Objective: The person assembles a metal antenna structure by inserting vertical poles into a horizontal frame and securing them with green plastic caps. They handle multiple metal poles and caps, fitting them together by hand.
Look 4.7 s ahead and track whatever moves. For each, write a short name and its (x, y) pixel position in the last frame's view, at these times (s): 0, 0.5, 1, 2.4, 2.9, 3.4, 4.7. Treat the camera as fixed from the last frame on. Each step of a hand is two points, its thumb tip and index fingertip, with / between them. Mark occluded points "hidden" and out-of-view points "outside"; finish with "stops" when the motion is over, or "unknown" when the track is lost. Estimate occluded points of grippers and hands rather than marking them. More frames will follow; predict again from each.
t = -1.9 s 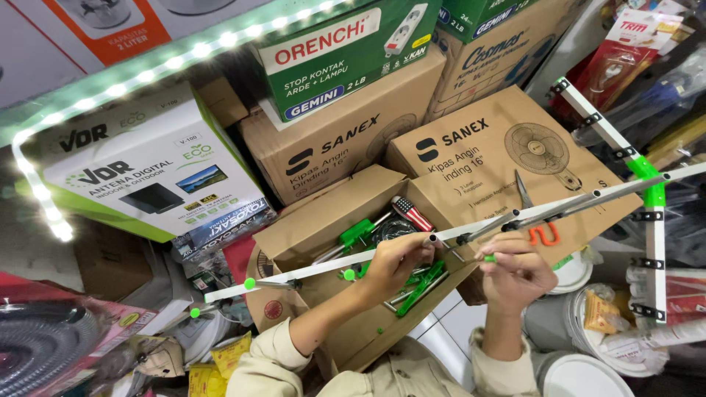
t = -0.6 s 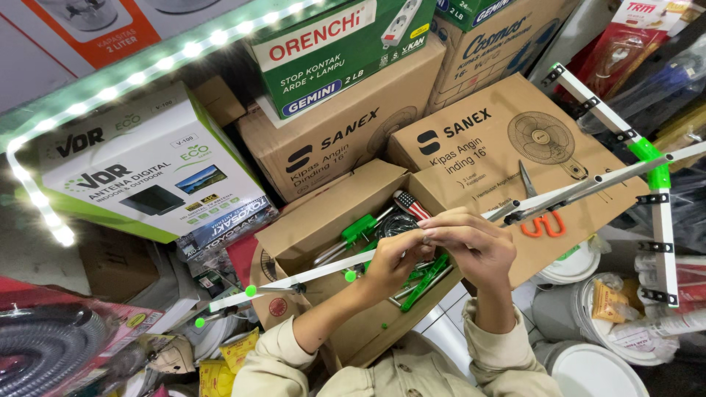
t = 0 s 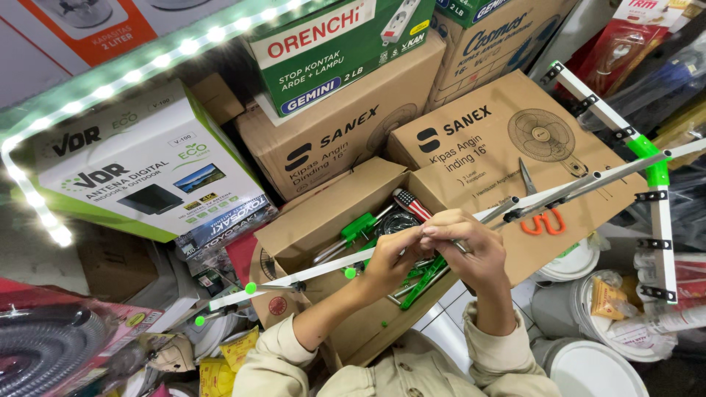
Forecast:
metal antenna frame with rods: (483, 216) (480, 216) (447, 214) (451, 209) (453, 210) (463, 217) (468, 218)
small green plastic cap: hidden hidden (433, 230) (438, 246) (440, 248) (427, 235) (426, 227)
right hand: (432, 236)/(435, 229) (431, 234)/(436, 225) (440, 288)/(434, 279) (416, 282)/(408, 273) (414, 282)/(403, 271) (401, 302)/(391, 297) (512, 197)/(524, 193)

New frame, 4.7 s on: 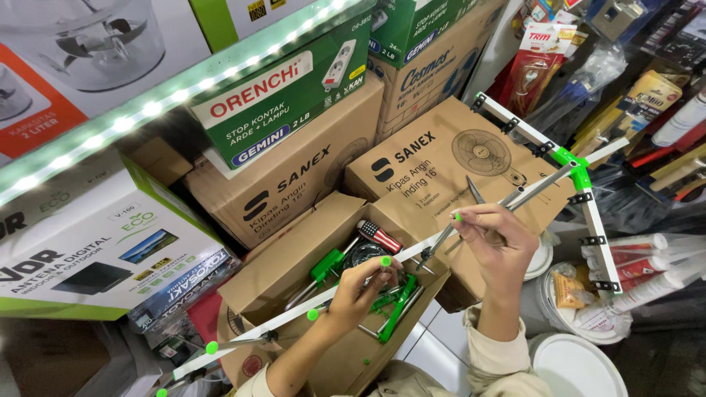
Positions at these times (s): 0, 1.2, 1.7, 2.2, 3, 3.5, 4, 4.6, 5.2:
metal antenna frame with rods: (424, 246) (427, 243) (426, 239) (409, 246) (413, 247) (422, 244) (425, 244) (428, 250) (376, 274)
small green plastic cap: (386, 261) (384, 257) (402, 271) (406, 280) (395, 282) (370, 257) (360, 267) (341, 246) (311, 273)
small green plastic cap: (458, 217) hidden (478, 223) (472, 229) (465, 239) (442, 218) (435, 226) (448, 222) (401, 232)
left hand: (388, 275)/(396, 267) (389, 270)/(396, 266) (397, 278)/(405, 265) (394, 289)/(399, 269) (386, 288)/(395, 274) (376, 270)/(385, 265) (369, 274)/(377, 271) (350, 266)/(360, 255) (310, 293)/(323, 277)
right hand: (457, 222)/(466, 217) (446, 227)/(458, 217) (453, 252)/(482, 235) (390, 305)/(393, 293) (397, 299)/(403, 292) (379, 354)/(379, 355) (421, 311)/(415, 303) (505, 244)/(506, 232) (442, 245)/(446, 237)

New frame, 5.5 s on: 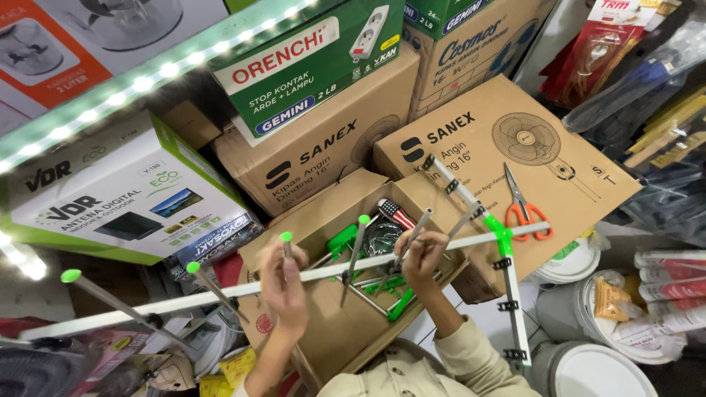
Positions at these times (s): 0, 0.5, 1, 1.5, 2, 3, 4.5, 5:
metal antenna frame with rods: (351, 267) (361, 271) (376, 271) (383, 267) (383, 266) (386, 265) (369, 228) (374, 225)
small green plastic cap: (287, 237) (282, 270) (296, 274) (288, 278) (287, 281) (290, 276) (267, 263) (273, 258)
small green plastic cap: (364, 219) (357, 248) (372, 253) (369, 262) (368, 261) (371, 257) (360, 228) (365, 221)
small green plastic cap: hidden hidden hidden (455, 246) (443, 241) hidden (442, 200) (440, 193)
left hand: (293, 266)/(280, 249) (389, 268)/(364, 225) (384, 279)/(391, 268) (375, 272)/(389, 269) (377, 270)/(389, 269) (379, 269)/(391, 270) (364, 231)/(372, 230) (361, 231)/(369, 229)
right hand: (415, 242)/(423, 237) (414, 255)/(426, 251) (430, 257)/(439, 250) (455, 247)/(466, 242) (443, 240)/(451, 238) (438, 249)/(448, 240) (396, 282)/(398, 284) (395, 288)/(394, 287)

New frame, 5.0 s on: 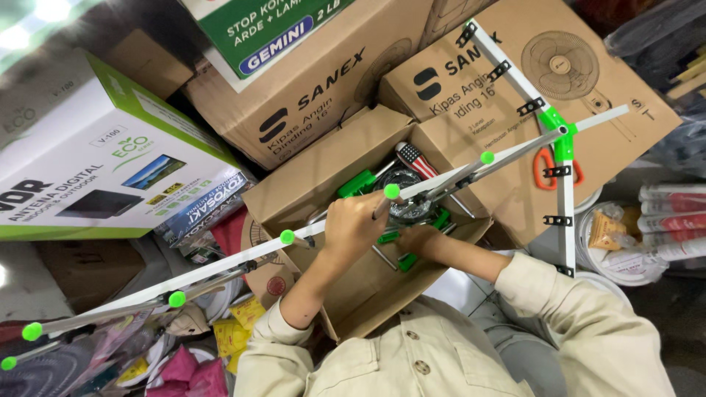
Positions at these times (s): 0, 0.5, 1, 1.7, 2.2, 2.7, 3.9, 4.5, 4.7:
metal antenna frame with rods: (403, 195) (404, 196) (406, 197) (409, 201) (419, 210) (428, 220) (388, 248) (395, 250) (394, 251)
small green plastic cap: (287, 237) (290, 237) (296, 227) (291, 230) (269, 246) (212, 273) (251, 280) (261, 272) (262, 271)
small green plastic cap: (392, 191) (393, 193) (394, 186) (391, 189) (399, 201) (384, 213) (338, 231) (351, 230) (351, 230)
small green plastic cap: (487, 158) (487, 161) (486, 157) (484, 160) (518, 178) (559, 185) (428, 197) (439, 204) (440, 202)
left hand: (388, 202)/(397, 200) (387, 203)/(396, 203) (391, 203)/(400, 203) (393, 209)/(403, 206) (397, 213)/(411, 212) (420, 217)/(438, 210) (381, 245)/(393, 240) (389, 247)/(398, 244) (389, 248)/(400, 245)
right hand: (407, 246)/(405, 244) (409, 249)/(410, 249) (407, 250)/(406, 249) (412, 255)/(410, 254) (405, 253)/(401, 247) (445, 263)/(443, 254) (520, 229)/(532, 224) (559, 188)/(563, 183) (560, 187)/(563, 185)

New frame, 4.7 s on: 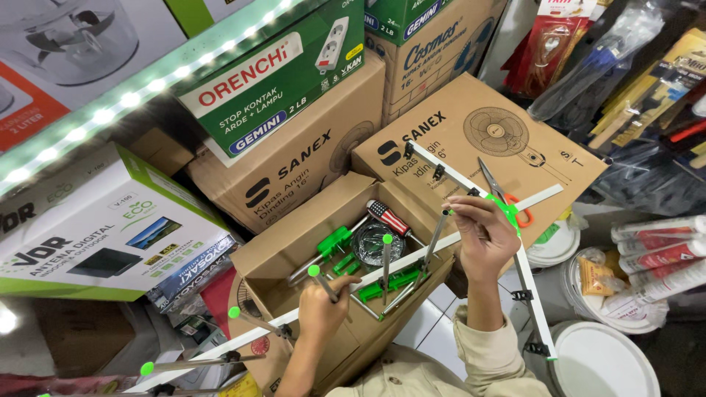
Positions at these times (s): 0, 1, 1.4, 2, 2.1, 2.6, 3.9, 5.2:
metal antenna frame with rods: (353, 286) (362, 283) (364, 284) (365, 281) (366, 280) (365, 282) (378, 256) (388, 247)
small green plastic cap: (234, 312) (246, 310) (244, 310) (253, 322) (253, 318) (251, 317) (256, 185) (309, 149)
small green plastic cap: (313, 270) (327, 271) (325, 270) (332, 278) (332, 273) (331, 275) (344, 156) (369, 136)
small green plastic cap: (387, 238) (400, 241) (398, 240) (404, 245) (402, 241) (402, 243) (433, 134) (425, 126)
small green plastic cap: (450, 212) (452, 215) (453, 217) (456, 215) (456, 214) (457, 219) (508, 115) (470, 116)
left hand: (348, 283)/(357, 280) (353, 284)/(362, 282) (354, 285)/(363, 282) (355, 283)/(362, 281) (355, 285)/(363, 282) (354, 284)/(362, 282) (395, 252)/(369, 203) (335, 251)/(316, 249)
right hand: (455, 209)/(457, 206) (450, 225)/(454, 215) (446, 231)/(456, 209) (448, 226)/(455, 211) (448, 226)/(457, 209) (448, 229)/(457, 215) (487, 199)/(482, 183) (472, 199)/(482, 177)

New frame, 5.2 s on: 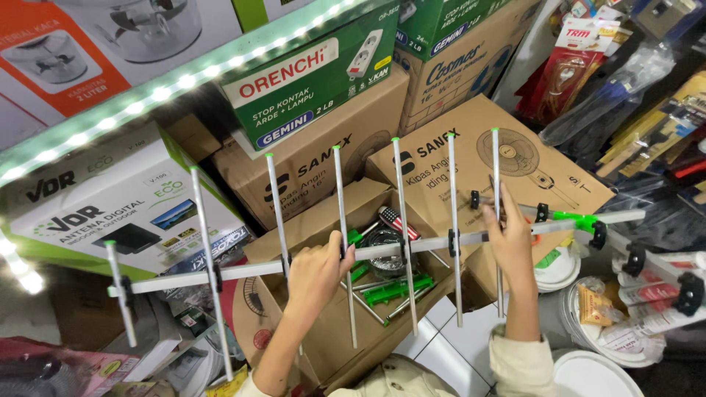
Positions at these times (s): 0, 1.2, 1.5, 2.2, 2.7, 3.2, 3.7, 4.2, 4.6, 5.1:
metal antenna frame with rods: (404, 248) (446, 233) (453, 220) (435, 218) (444, 225) (439, 231) (444, 231) (434, 215) (422, 207) (412, 205)
left hand: (353, 247)/(335, 244) (365, 247)/(369, 237) (379, 285)/(382, 266) (422, 256)/(432, 238) (361, 260)/(366, 229) (348, 265)/(347, 248) (359, 286)/(367, 287) (352, 275)/(361, 277) (335, 258)/(345, 258) (330, 262)/(343, 258)
right hand: (489, 209)/(499, 188) (553, 242)/(537, 243) (555, 207)/(542, 207) (539, 195)/(523, 189) (550, 186)/(533, 185) (530, 183)/(514, 187) (521, 191)/(519, 176) (451, 264)/(451, 260) (413, 291)/(389, 290) (406, 298)/(389, 298)

